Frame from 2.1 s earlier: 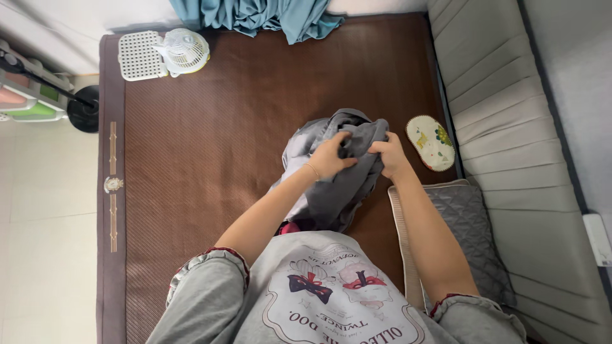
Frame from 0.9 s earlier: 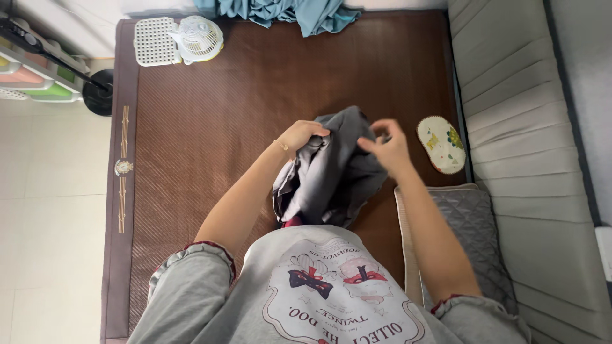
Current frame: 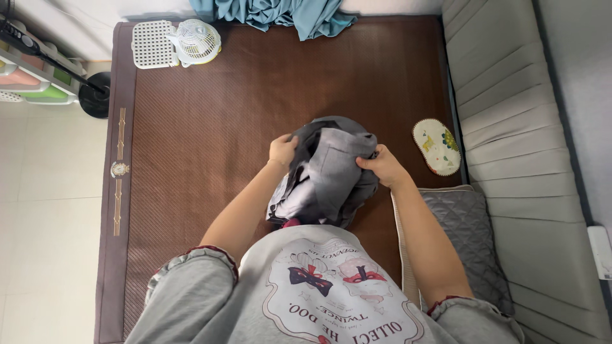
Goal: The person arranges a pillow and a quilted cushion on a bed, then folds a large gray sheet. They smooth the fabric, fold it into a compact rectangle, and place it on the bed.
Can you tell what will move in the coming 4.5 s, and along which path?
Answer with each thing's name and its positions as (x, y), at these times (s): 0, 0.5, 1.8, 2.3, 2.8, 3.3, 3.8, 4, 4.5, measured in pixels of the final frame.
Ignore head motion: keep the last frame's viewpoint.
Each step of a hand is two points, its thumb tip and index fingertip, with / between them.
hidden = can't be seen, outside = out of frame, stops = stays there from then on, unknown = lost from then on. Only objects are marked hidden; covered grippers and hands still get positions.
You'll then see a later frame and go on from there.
large gray sheet: (325, 172) (325, 174) (329, 174) (321, 170) (294, 152) (279, 135) (287, 141) (301, 155) (289, 149)
left hand: (299, 138)/(301, 138) (330, 142)/(332, 144) (320, 149)/(321, 154) (285, 164)/(283, 168) (303, 163)/(306, 159) (230, 143)/(239, 148) (221, 173)/(218, 179) (229, 166)/(212, 168) (221, 153)/(224, 154)
right hand: (356, 161)/(353, 157) (347, 157)/(347, 151) (357, 136)/(355, 139) (398, 138)/(389, 148) (310, 176)/(317, 172) (263, 148)/(265, 149) (244, 154)/(244, 156) (245, 159)/(244, 163) (250, 157)/(252, 163)

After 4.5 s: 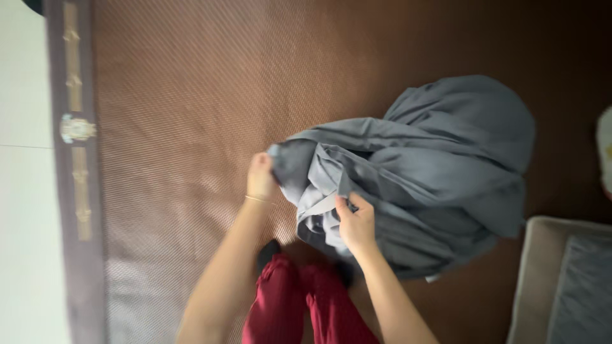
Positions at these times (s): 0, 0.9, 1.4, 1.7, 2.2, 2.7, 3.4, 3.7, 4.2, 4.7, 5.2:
large gray sheet: (416, 177) hidden outside outside hidden hidden outside outside outside outside outside

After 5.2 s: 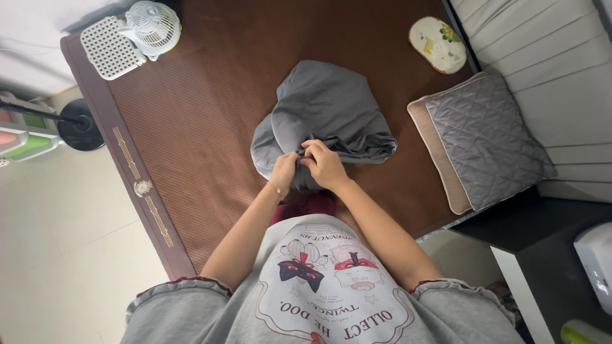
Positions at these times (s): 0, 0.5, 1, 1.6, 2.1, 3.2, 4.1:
large gray sheet: (320, 118) (322, 120) (324, 124) (302, 95) (321, 90) (298, 114) (290, 114)
left hand: (296, 157)/(303, 161) (307, 166)/(305, 162) (280, 145)/(292, 139) (250, 25)/(263, 19) outside outside outside
right hand: (302, 160)/(310, 157) (307, 155)/(314, 154) (312, 168)/(315, 148) (319, 189)/(328, 179) (315, 194)/(323, 189) (347, 204)/(348, 197) (370, 233)/(372, 230)

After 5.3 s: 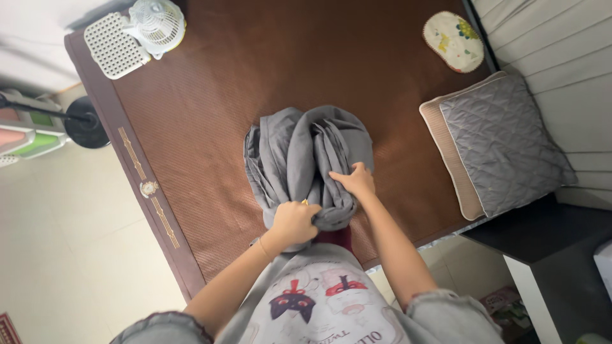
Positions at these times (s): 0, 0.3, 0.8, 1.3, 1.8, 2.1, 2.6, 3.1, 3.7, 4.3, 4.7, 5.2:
large gray sheet: (306, 167) (306, 182) (317, 177) (304, 183) (303, 183) (308, 115) (314, 156) (297, 167) (303, 151) (298, 173) (293, 191) outside
left hand: (313, 225)/(317, 214) (306, 247)/(313, 235) (260, 220)/(268, 207) (261, 221)/(271, 209) (266, 201)/(274, 190) (146, 76)/(141, 66) (175, 146)/(187, 170) (48, 106)/(75, 137) (12, 104)/(37, 121) (123, 202)/(114, 209) (250, 188)/(242, 169) outside
right hand: (332, 176)/(355, 166) (331, 170)/(349, 163) (416, 175)/(416, 160) (370, 227)/(362, 215) (363, 202)/(363, 199) (517, 77)/(540, 57) (419, 213)/(423, 202) (462, 162)/(463, 150) (507, 138)/(512, 121) (485, 196)/(495, 190) (377, 154)/(382, 145) outside

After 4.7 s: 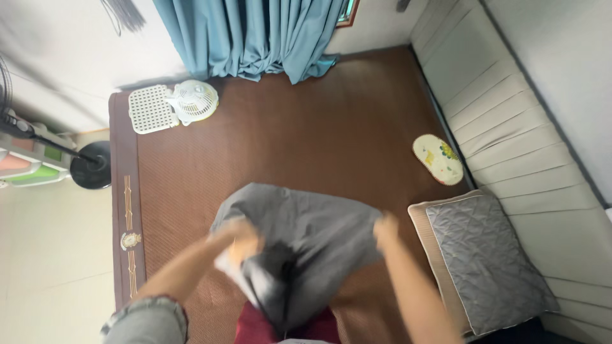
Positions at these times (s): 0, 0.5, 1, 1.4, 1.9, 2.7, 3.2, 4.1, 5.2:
large gray sheet: (292, 244) (340, 53) (311, 167) (299, 193) (294, 174) (296, 178) (296, 178) (296, 178) (270, 174)
left hand: (272, 226)/(269, 207) (16, 9)/(33, 41) (179, 156)/(178, 167) (175, 200)/(176, 212) (198, 137)/(176, 140) (306, 190)/(304, 176) (304, 177)/(301, 165) (329, 205)/(326, 191) (301, 186)/(291, 174)
right hand: (383, 225)/(388, 219) outside (468, 217)/(470, 206) (413, 242)/(412, 236) (397, 186)/(400, 185) (327, 204)/(334, 193) (321, 191)/(329, 182) (362, 211)/(372, 219) (298, 216)/(297, 202)

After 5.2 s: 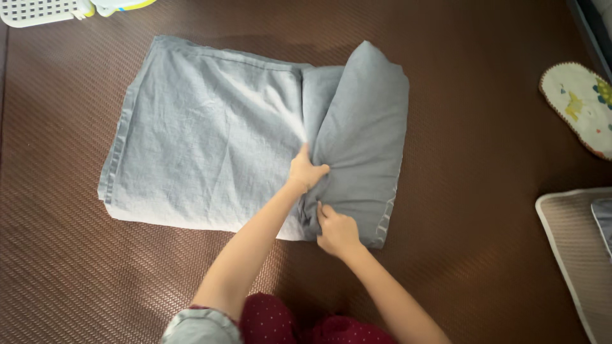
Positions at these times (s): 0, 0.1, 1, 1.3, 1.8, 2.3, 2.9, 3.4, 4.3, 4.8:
large gray sheet: (260, 145) (255, 146) (245, 148) (258, 159) (272, 157) (249, 140) (250, 149) (258, 152) (279, 151) (288, 168)
left hand: (326, 167)/(304, 141) (320, 171)/(306, 142) (272, 143)/(267, 118) (278, 203)/(285, 184) (302, 185)/(296, 162) (217, 125)/(199, 97) (214, 157)/(191, 150) (202, 168)/(167, 174) (206, 149)/(149, 143) (229, 130)/(184, 112)
right hand: (320, 234)/(317, 203) (316, 239)/(312, 208) (266, 244)/(261, 212) (352, 215)/(385, 202) (353, 181)/(375, 157) (199, 208)/(190, 166) (213, 252)/(180, 235) (259, 211)/(270, 179) (277, 182)/(283, 151) (355, 196)/(371, 199)

